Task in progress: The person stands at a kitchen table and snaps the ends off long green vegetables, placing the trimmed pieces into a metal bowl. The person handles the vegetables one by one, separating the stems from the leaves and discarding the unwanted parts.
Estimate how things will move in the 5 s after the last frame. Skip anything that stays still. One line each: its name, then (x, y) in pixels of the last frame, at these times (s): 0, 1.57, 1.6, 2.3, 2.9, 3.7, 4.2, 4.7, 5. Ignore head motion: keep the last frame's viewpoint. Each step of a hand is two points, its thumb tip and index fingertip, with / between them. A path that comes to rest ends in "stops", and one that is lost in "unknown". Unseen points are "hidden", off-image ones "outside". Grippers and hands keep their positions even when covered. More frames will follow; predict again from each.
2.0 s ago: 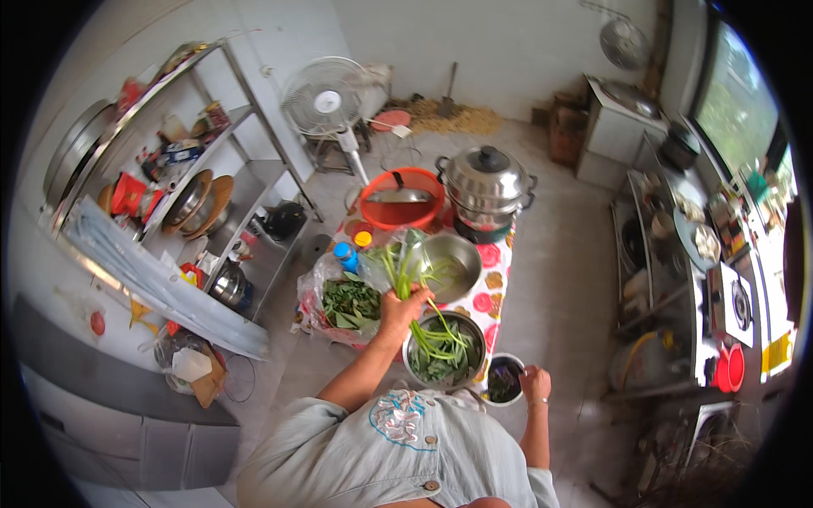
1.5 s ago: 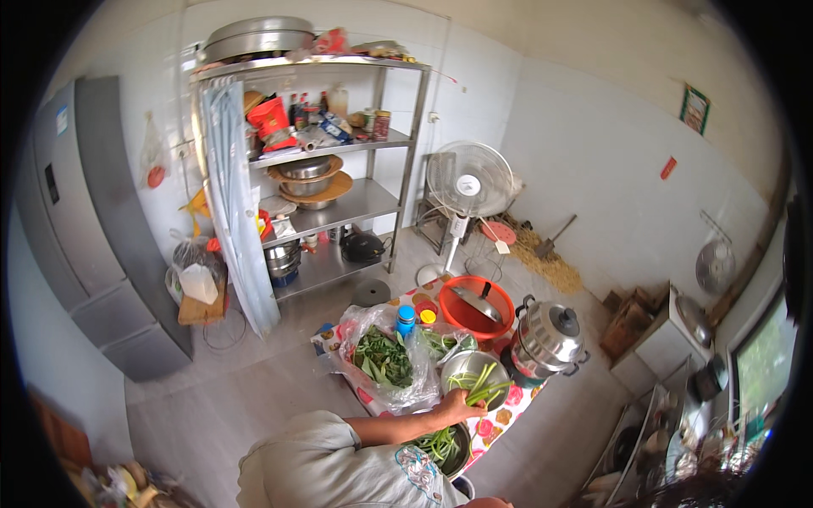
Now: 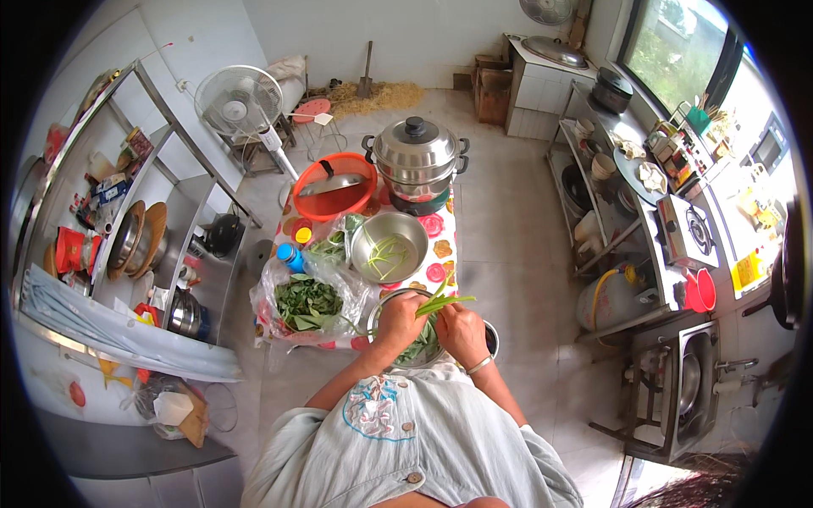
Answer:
bunch of long green vegetable stems: (417, 312) (411, 299) (415, 299) (423, 314) (408, 303) (367, 281) (360, 262) (368, 258) (392, 275)
left hand: (429, 309)/(428, 304) (427, 302)/(428, 300) (430, 303)/(430, 301) (440, 317)/(439, 309) (427, 303)/(426, 298) (377, 268)/(378, 267) (370, 245)/(368, 247) (367, 242)/(386, 248) (399, 263)/(414, 266)
right hand: (442, 315)/(443, 311) (453, 301)/(453, 298) (451, 301)/(451, 299) (459, 304)/(457, 309) (447, 300)/(445, 307) (512, 320)/(510, 327) (526, 345)/(524, 352) (505, 335)/(511, 337) (510, 339)/(519, 333)

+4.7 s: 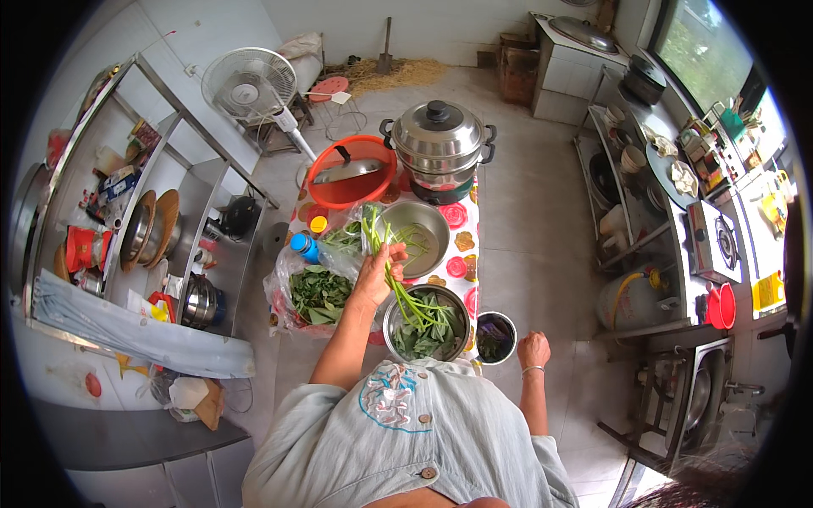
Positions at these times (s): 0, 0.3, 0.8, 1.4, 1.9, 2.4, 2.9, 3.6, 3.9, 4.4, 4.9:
bunch of long green vegetable stems: (382, 260) (407, 284) (461, 316) (467, 333) (402, 327) (351, 344) (350, 371) (456, 490) outside (395, 493) (311, 457)
left hand: (382, 244)/(402, 248) (415, 273)/(432, 274) (475, 321)/(479, 321) (476, 336)/(484, 321) (407, 327)/(405, 316) (356, 349)/(359, 336) (357, 379)/(357, 371) (449, 493)/(451, 490) outside (383, 506)/(391, 507) (324, 465)/(320, 459)
right hand: (523, 338)/(529, 340) (528, 342)/(538, 336) (517, 327)/(516, 326) (508, 327)/(501, 325) (428, 307)/(425, 312) (370, 339)/(368, 338) (382, 386)/(379, 385) outside/(454, 507) outside (415, 496)/(413, 498) (365, 472)/(363, 473)

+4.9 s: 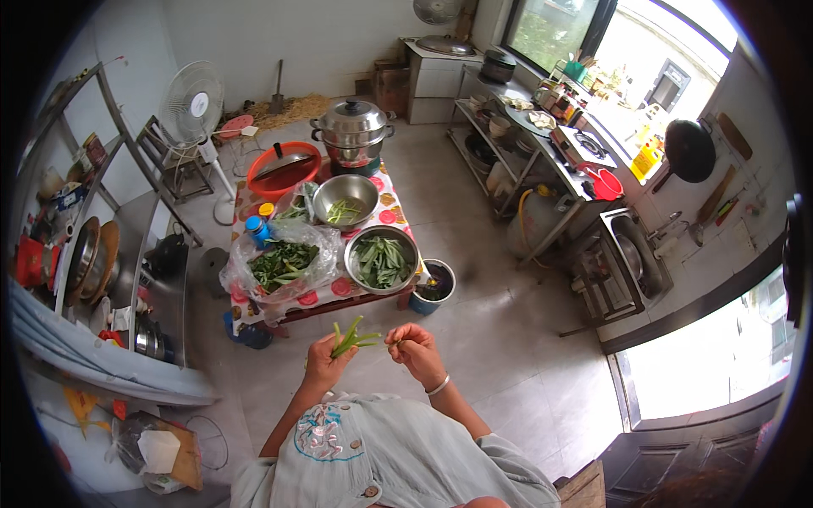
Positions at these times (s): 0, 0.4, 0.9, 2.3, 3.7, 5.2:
bunch of long green vegetable stems: (343, 345) (321, 335) (220, 308) (329, 345) (153, 341) (153, 378)
left hand: (360, 347)/(353, 345) (322, 345)/(320, 337) (226, 318)/(220, 311) (336, 355)/(334, 345) (160, 330)/(159, 333) (160, 369)/(159, 371)
right hand: (402, 337)/(401, 336) (340, 337)/(340, 333) (297, 308)/(299, 310) (353, 358)/(348, 352) (253, 321)/(255, 325) (257, 308)/(269, 289)

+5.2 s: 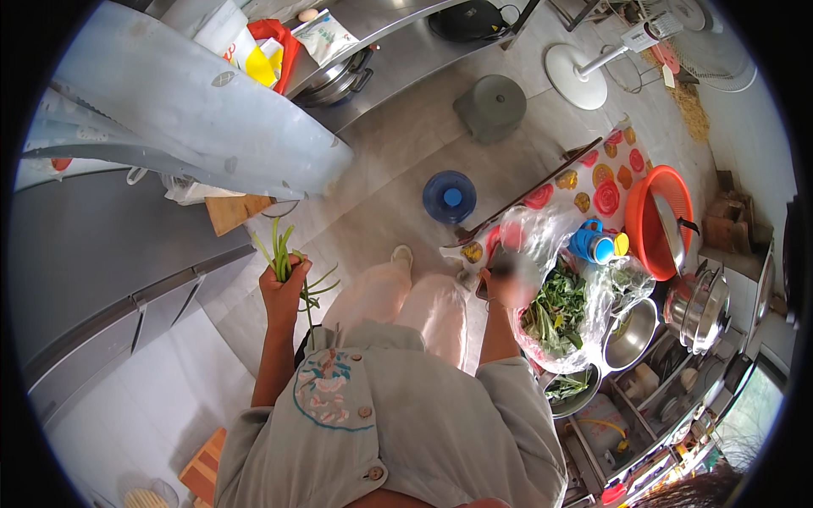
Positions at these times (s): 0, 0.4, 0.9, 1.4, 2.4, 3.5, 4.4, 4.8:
bunch of long green vegetable stems: (282, 267) (286, 276) (332, 273) (463, 351) (575, 475) (621, 451) (608, 459) (604, 459)
left hand: (305, 266)/(301, 263) (310, 274)/(306, 272) (356, 281)/(352, 275) (459, 362)/(460, 351) (562, 486)/(563, 483) (631, 447)/(631, 443) (613, 461)/(615, 457) (611, 457)/(608, 454)
right hand: (481, 272)/(511, 270) (481, 271)/(511, 266) (491, 287)/(495, 284) (481, 382)/(485, 372) (563, 487)/(562, 488) (581, 433)/(584, 427) (614, 461)/(618, 460) (609, 462)/(613, 461)

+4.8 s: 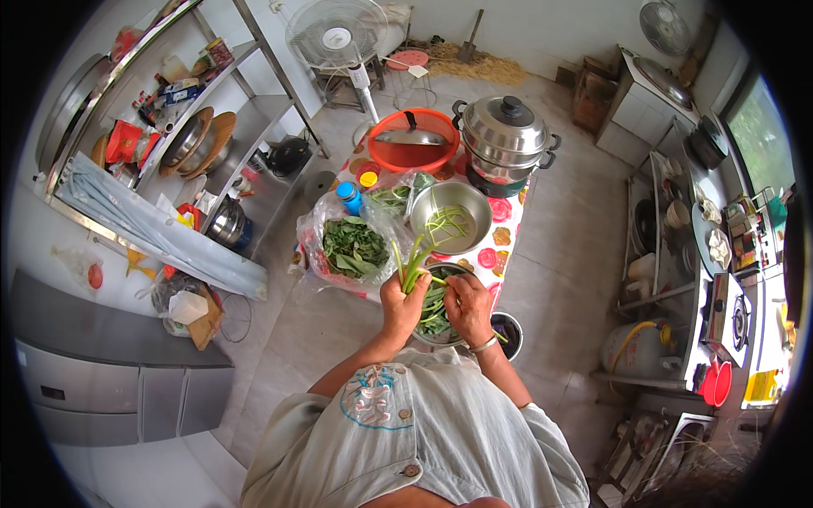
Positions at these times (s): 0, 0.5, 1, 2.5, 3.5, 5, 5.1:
bunch of long green vegetable stems: (409, 279) (406, 277) (427, 281) (418, 269) (421, 269) (416, 262) (418, 262)
left hand: (427, 275)/(424, 275) (426, 275)/(429, 275) (446, 287)/(452, 283) (438, 270)/(437, 268) (441, 267)/(445, 268) (437, 258)/(440, 256) (437, 260)/(441, 258)
right hand: (452, 288)/(450, 281) (456, 286)/(453, 284) (479, 283)/(479, 276) (459, 288)/(461, 281) (458, 299)/(458, 293) (514, 331)/(517, 333) (513, 329)/(517, 332)

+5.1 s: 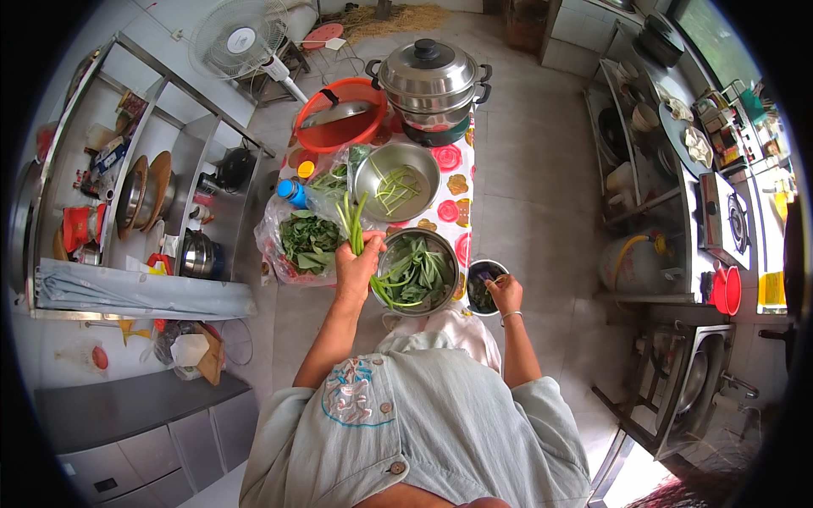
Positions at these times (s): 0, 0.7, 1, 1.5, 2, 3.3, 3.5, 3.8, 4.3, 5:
bunch of long green vegetable stems: (358, 248) (432, 270) (426, 265) (408, 265) (379, 254) (353, 208) (372, 228) (380, 241) (396, 258) (378, 245)
left hand: (378, 239)/(382, 236) (455, 283)/(446, 261) (435, 272)/(432, 262) (421, 267)/(418, 261) (407, 248)/(406, 243) (362, 183)/(363, 188) (374, 208)/(387, 216) (394, 234)/(406, 233) (421, 270)/(422, 262) (398, 236)/(402, 238)
right hand: (493, 279)/(498, 281) (480, 248)/(455, 246) (479, 245)/(456, 238) (459, 252)/(463, 256) (493, 250)/(488, 261) (489, 286)/(488, 287) (482, 298)/(484, 298) (463, 275)/(462, 276) (437, 255)/(432, 253) (466, 248)/(464, 253)

